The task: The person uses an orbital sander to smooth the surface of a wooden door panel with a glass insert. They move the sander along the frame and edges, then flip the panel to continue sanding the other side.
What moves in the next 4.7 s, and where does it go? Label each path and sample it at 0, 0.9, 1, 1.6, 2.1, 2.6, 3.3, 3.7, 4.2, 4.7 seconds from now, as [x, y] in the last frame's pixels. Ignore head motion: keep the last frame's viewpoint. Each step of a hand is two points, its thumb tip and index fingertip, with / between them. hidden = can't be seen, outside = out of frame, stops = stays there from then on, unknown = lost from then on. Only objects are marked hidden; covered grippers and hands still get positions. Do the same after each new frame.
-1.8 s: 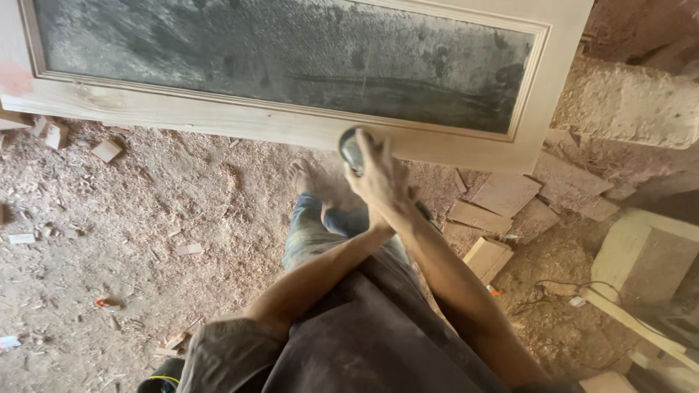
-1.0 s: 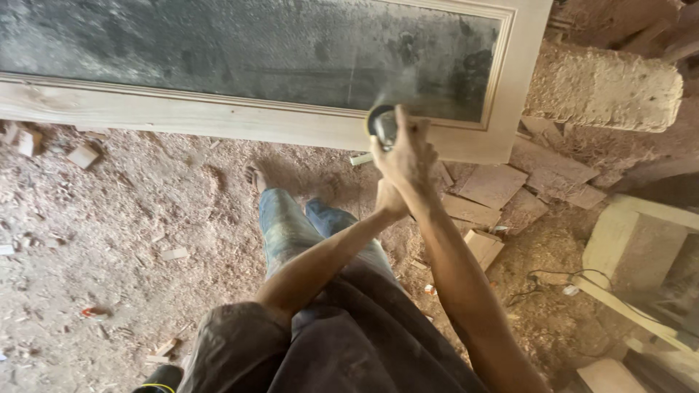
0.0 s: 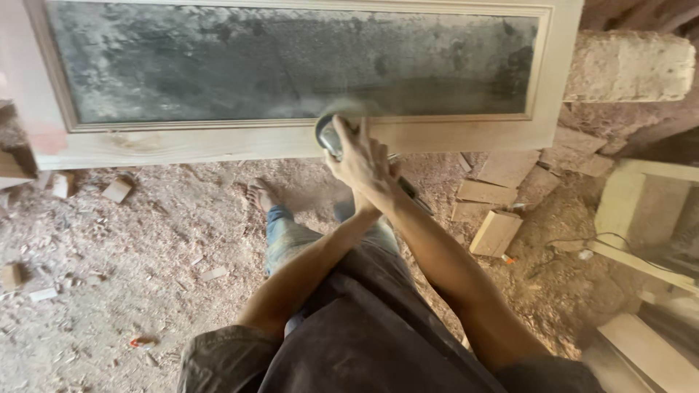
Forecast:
handheld electric disc sander: [339, 140] [419, 142] [364, 142] [183, 158] [292, 145] [313, 159] [214, 180] [351, 166] [298, 149] [170, 168]
left hand: [397, 168]/[388, 160] [451, 184]/[437, 174] [404, 184]/[390, 174] [253, 169]/[242, 171] [352, 167]/[340, 163] [360, 194]/[348, 185] [276, 210]/[268, 201] [390, 206]/[383, 193] [343, 190]/[335, 178] [236, 193]/[228, 182]
right hand: [330, 157]/[339, 117] [410, 149]/[433, 119] [352, 150]/[374, 115] [178, 177]/[173, 135] [280, 161]/[292, 125] [296, 171]/[317, 139] [199, 199]/[199, 160] [334, 176]/[362, 148] [279, 161]/[302, 127] [147, 185]/[150, 144]

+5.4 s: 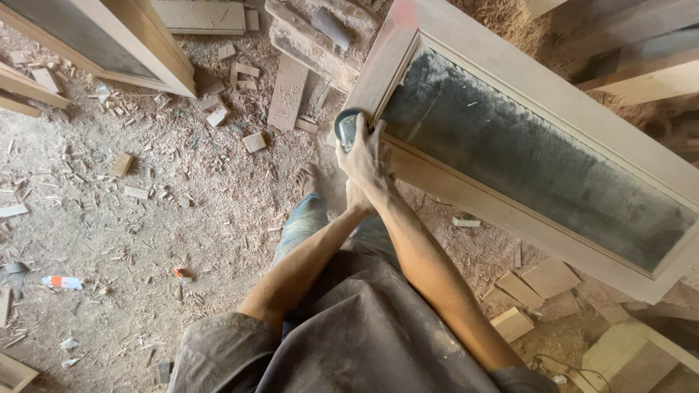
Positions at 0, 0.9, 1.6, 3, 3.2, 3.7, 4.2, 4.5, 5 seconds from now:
handheld electric disc sander: [353, 134] [436, 165] [456, 175] [367, 147] [395, 157] [469, 186] [557, 225] [505, 186] [384, 159]
left hand: [381, 170]/[372, 159] [464, 214]/[457, 201] [462, 226]/[454, 211] [400, 187]/[383, 167] [425, 202]/[412, 180] [487, 235]/[479, 213] [554, 269]/[549, 249] [517, 238]/[510, 220] [432, 194]/[422, 179]
right hand: [339, 143]/[361, 114] [426, 174]/[454, 149] [446, 176]/[485, 161] [354, 156]/[381, 125] [382, 165]/[412, 136] [459, 193]/[497, 171] [548, 224]/[589, 217] [500, 196]/[535, 175] [378, 176]/[391, 137]

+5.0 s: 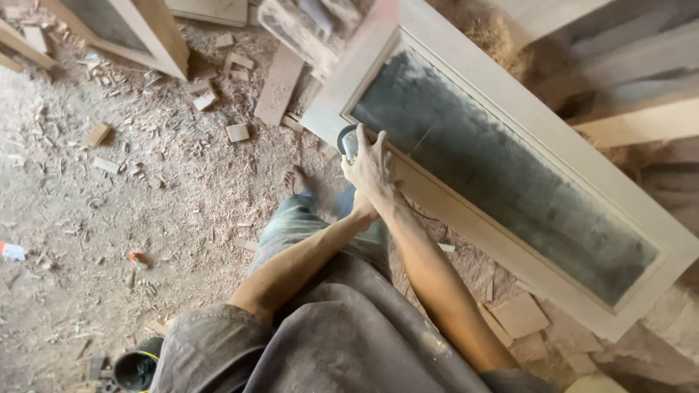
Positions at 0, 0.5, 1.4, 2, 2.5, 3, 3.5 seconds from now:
handheld electric disc sander: [354, 147] [306, 89] outside outside [317, 77] outside outside
left hand: [396, 190]/[390, 177] [357, 114]/[352, 105] outside [416, 14]/[411, 11] [374, 97]/[371, 93] [425, 33]/[423, 31] outside
right hand: [345, 161]/[361, 124] [303, 107]/[295, 66] outside outside [318, 91]/[298, 52] [374, 8]/outside outside

